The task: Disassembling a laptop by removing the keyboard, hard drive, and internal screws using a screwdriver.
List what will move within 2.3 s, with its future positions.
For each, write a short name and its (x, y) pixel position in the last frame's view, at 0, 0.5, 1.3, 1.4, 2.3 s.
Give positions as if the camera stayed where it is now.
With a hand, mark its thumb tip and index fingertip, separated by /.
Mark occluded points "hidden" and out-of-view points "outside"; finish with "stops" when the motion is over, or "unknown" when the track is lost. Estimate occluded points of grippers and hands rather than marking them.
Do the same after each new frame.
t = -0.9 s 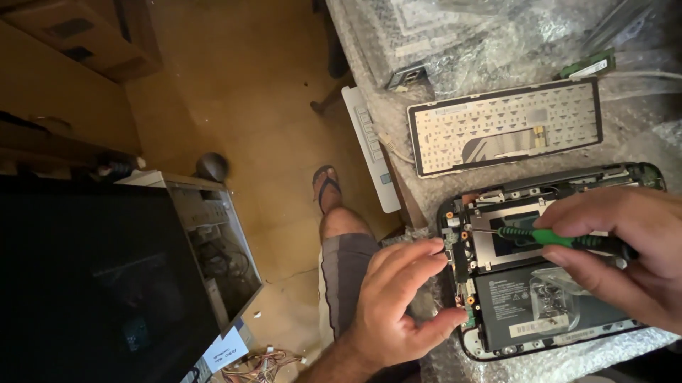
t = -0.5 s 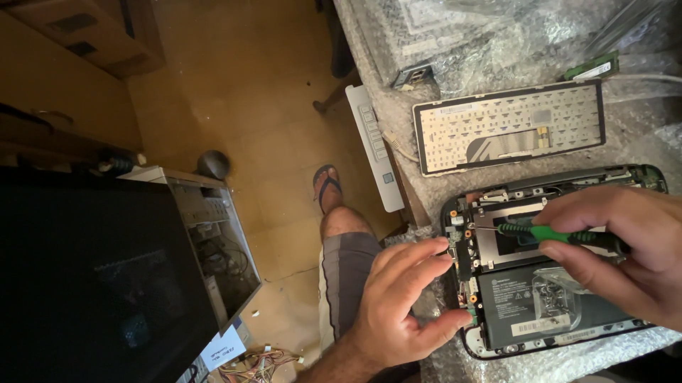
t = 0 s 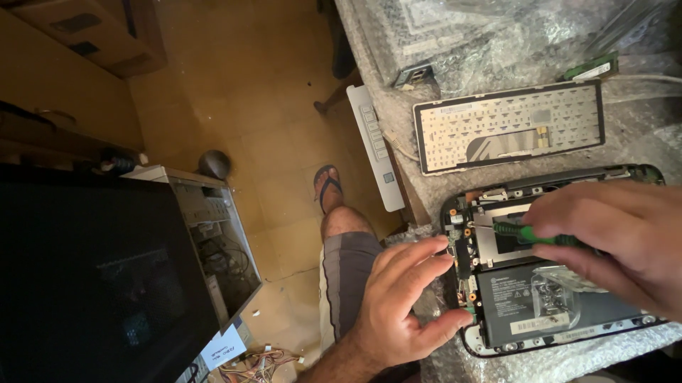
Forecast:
green and black screwdriver: (530, 233) (515, 222) (521, 221) (520, 221) (504, 221)
left hand: (470, 315)/(447, 260) (470, 318)/(449, 261) (478, 324)/(456, 264) stops
right hand: (546, 261)/(535, 225) (497, 248)/(516, 206) (502, 248)/(554, 226) (501, 250)/(544, 217) (499, 243)/(533, 220)

